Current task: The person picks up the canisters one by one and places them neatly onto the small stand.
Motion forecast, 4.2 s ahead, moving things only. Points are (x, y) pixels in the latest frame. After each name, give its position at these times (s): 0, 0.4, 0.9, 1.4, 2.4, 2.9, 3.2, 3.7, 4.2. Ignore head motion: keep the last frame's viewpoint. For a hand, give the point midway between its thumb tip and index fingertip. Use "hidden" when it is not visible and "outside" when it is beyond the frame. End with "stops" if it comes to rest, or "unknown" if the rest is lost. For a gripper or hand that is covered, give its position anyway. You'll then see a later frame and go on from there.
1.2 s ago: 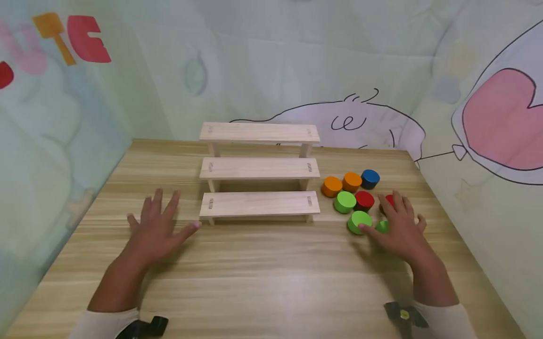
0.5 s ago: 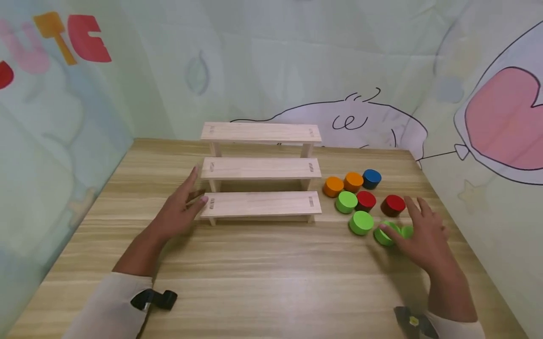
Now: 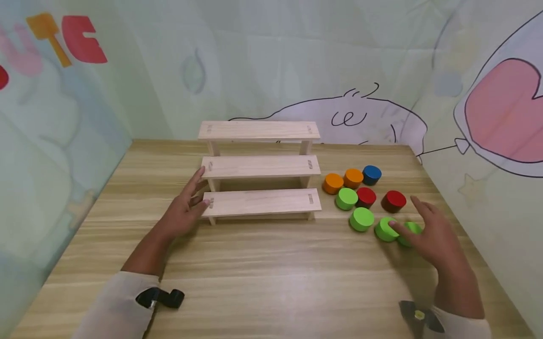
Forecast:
green round canister: (411, 234) (411, 234) (411, 234) (411, 234) (421, 220) (417, 203) (401, 195) (374, 168) (347, 134)
right hand: (387, 206) (390, 216) (395, 228) (395, 231) (407, 214) (403, 202) (387, 195) (361, 169) (334, 136)

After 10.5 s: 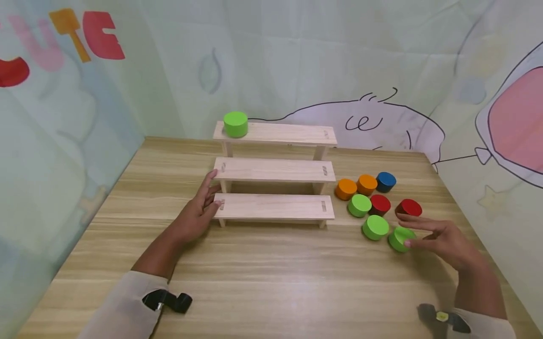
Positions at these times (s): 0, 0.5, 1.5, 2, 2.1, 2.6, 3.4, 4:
green round canister: (402, 239) (403, 239) (406, 232) (416, 215) (416, 213) (431, 202) (412, 180) (372, 141)
right hand: (387, 231) (389, 238) (392, 232) (403, 215) (403, 213) (415, 203) (395, 182) (357, 142)

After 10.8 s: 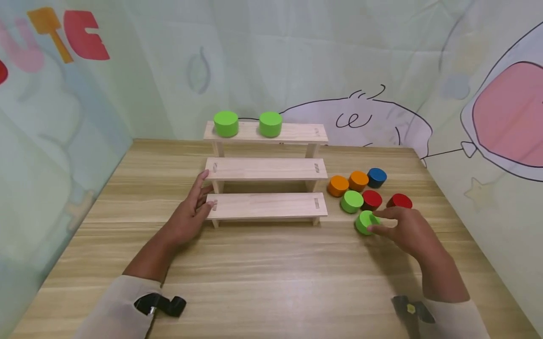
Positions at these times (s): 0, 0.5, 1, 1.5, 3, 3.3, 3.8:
green round canister: (367, 222) (367, 222) (369, 222) (373, 218) (399, 174) (395, 146) (365, 106)
right hand: (357, 222) (355, 225) (355, 224) (358, 214) (385, 176) (382, 150) (358, 107)

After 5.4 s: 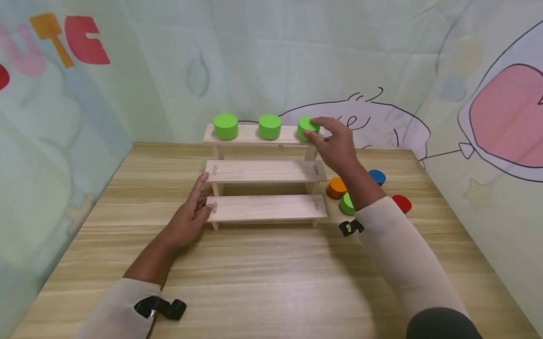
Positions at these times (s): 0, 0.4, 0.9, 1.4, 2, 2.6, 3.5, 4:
right hand: (297, 127) (312, 121) (329, 142) (332, 171) (334, 187) (339, 193) (337, 204) (338, 205)

